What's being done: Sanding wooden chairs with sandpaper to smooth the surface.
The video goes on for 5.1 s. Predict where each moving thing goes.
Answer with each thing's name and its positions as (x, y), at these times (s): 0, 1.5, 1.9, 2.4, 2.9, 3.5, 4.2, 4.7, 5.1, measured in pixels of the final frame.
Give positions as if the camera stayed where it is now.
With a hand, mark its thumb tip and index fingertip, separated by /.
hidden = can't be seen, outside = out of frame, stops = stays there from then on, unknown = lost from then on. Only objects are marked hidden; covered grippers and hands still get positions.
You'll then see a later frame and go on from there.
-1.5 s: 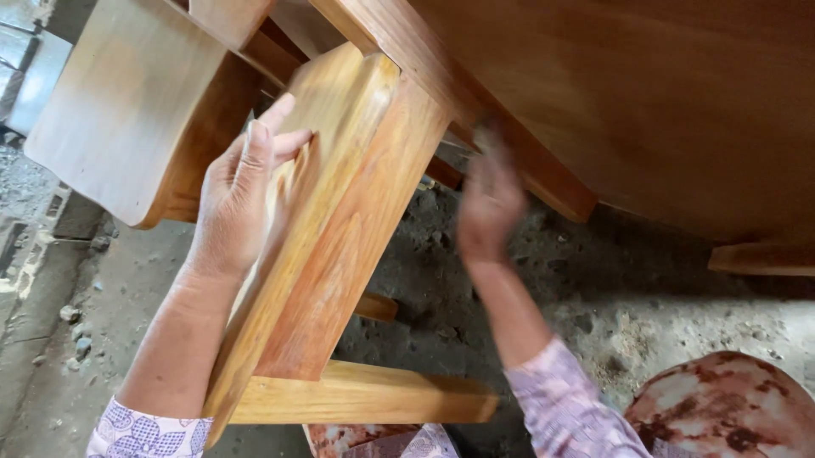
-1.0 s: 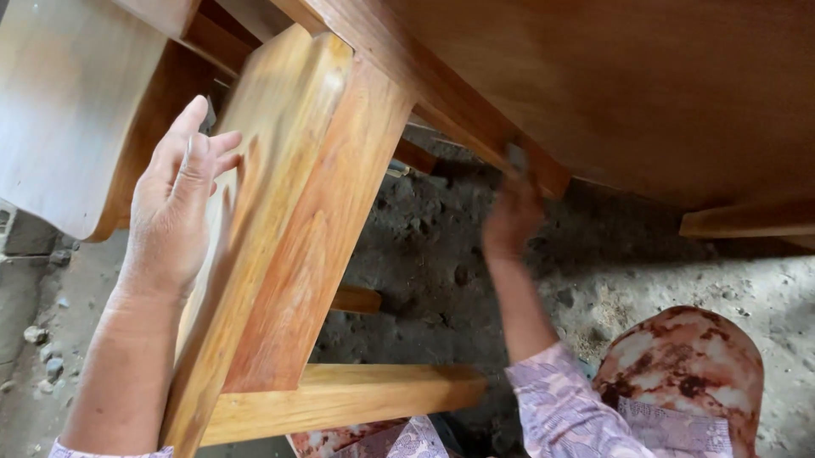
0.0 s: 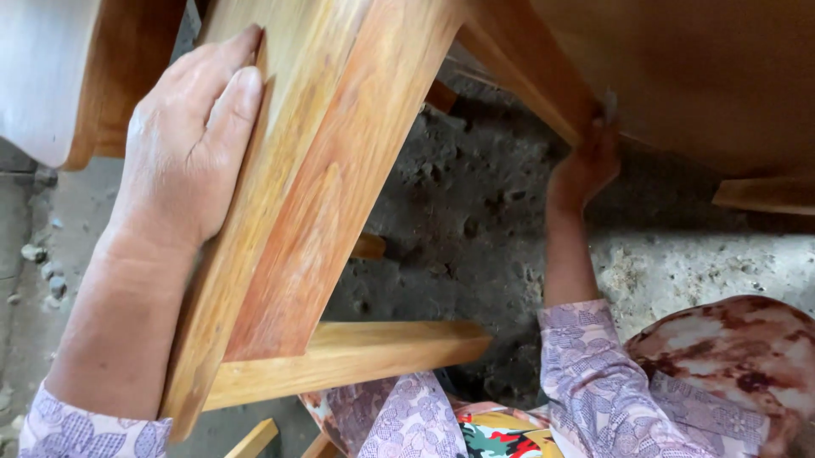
gray folded sandpaper pad: (609, 107) (587, 111) (450, 156) (310, 209) (256, 348) (308, 117) (284, 243) (297, 280) (273, 157)
left hand: (249, 76)/(255, 33) (233, 85)/(241, 35) (180, 168)/(206, 121) (202, 303)/(207, 242) (191, 286)/(159, 215) (176, 292)/(168, 221) (135, 296)/(121, 225) (164, 283)/(136, 223) (179, 286)/(146, 221)
right hand: (600, 124)/(611, 104) (586, 130)/(573, 128) (455, 205)/(463, 149) (324, 225)/(298, 208) (273, 384)/(243, 358) (335, 184)/(319, 118) (302, 261)/(274, 246) (303, 303)/(286, 283) (291, 183)/(258, 170)

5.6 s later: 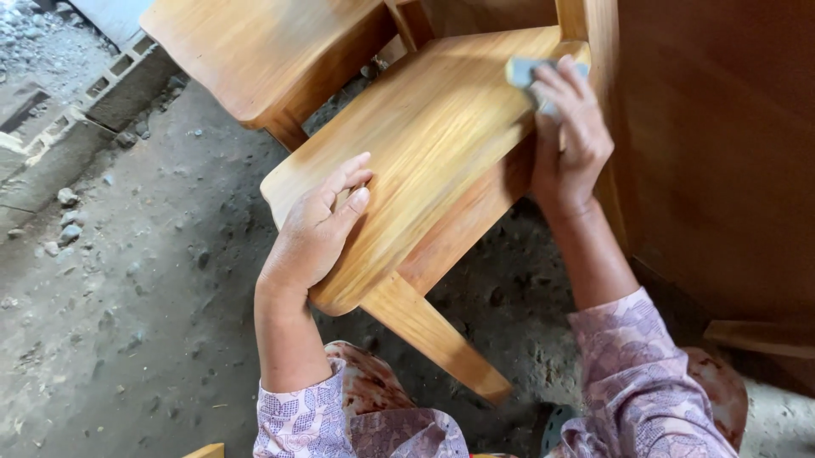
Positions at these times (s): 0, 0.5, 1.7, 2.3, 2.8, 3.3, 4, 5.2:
gray folded sandpaper pad: (535, 80) (434, 265) (437, 262) (442, 259) (590, 100) (582, 107) (572, 116) (434, 266)
left hand: (366, 193)/(368, 159) (366, 190)/(372, 162) (366, 190)/(370, 159) (368, 196)/(371, 165) (367, 199)/(368, 170) (368, 194)/(369, 168) (452, 131)/(490, 99) (421, 108)/(436, 75)
right hand: (544, 108)/(535, 88) (432, 295)/(423, 270) (436, 275)/(426, 262) (437, 278)/(432, 260) (584, 125)/(593, 99) (553, 138)/(550, 119) (574, 126)/(579, 102) (417, 289)/(413, 270)

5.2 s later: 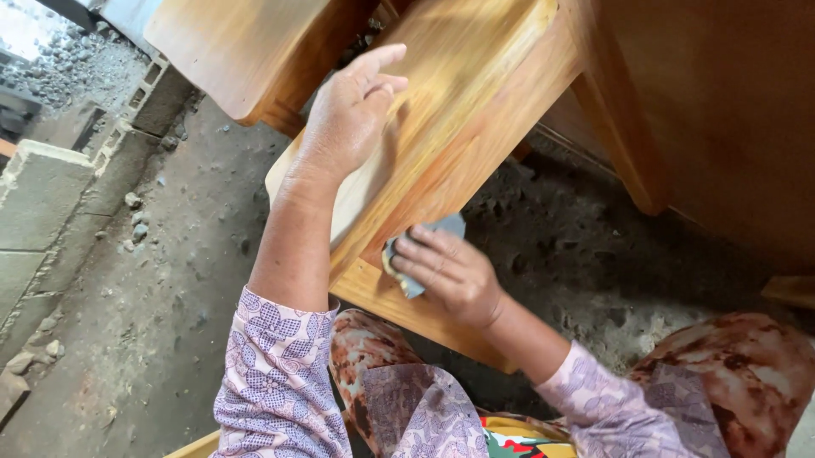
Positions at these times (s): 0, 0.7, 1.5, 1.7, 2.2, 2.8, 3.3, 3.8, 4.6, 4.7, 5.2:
gray folded sandpaper pad: (419, 253) (412, 264) (426, 240) (517, 117) (456, 215) (533, 110) (439, 238) (566, 82) (527, 112) (562, 73) (445, 237)
left hand: (385, 90)/(399, 50) (362, 84)/(373, 40) (359, 78)/(368, 43) (346, 77)/(356, 57) (329, 240)/(338, 221) (319, 250)/(335, 236) (317, 258)/(337, 241) (309, 258)/(324, 242) (309, 263)/(330, 248) stops
right hand: (404, 278)/(396, 260) (410, 289)/(391, 273) (415, 248)/(410, 239) (516, 139)/(503, 110) (455, 228)/(430, 214) (523, 128)/(516, 109) (444, 266)/(418, 250) (550, 107)/(555, 78) (524, 127)/(513, 108) (552, 95)/(551, 71) (430, 261)/(410, 251)

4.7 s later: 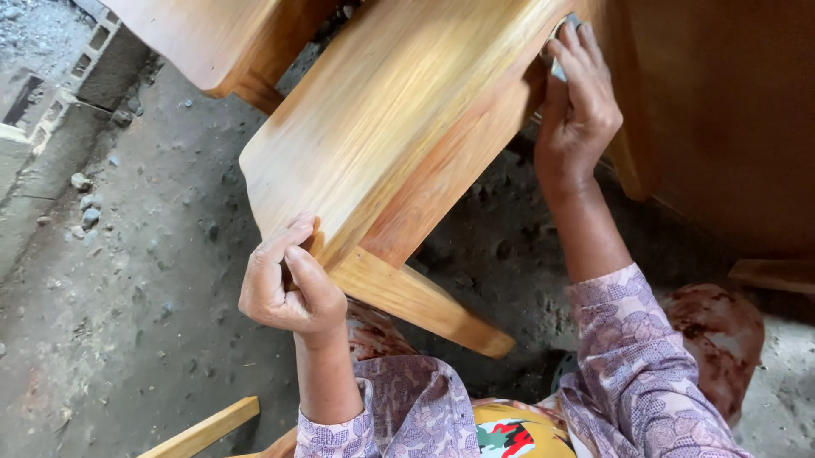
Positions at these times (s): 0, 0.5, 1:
gray folded sandpaper pad: (562, 46) (435, 218) (515, 86)
right hand: (551, 69)/(551, 44) (419, 243)/(399, 232) (504, 131)/(513, 82)

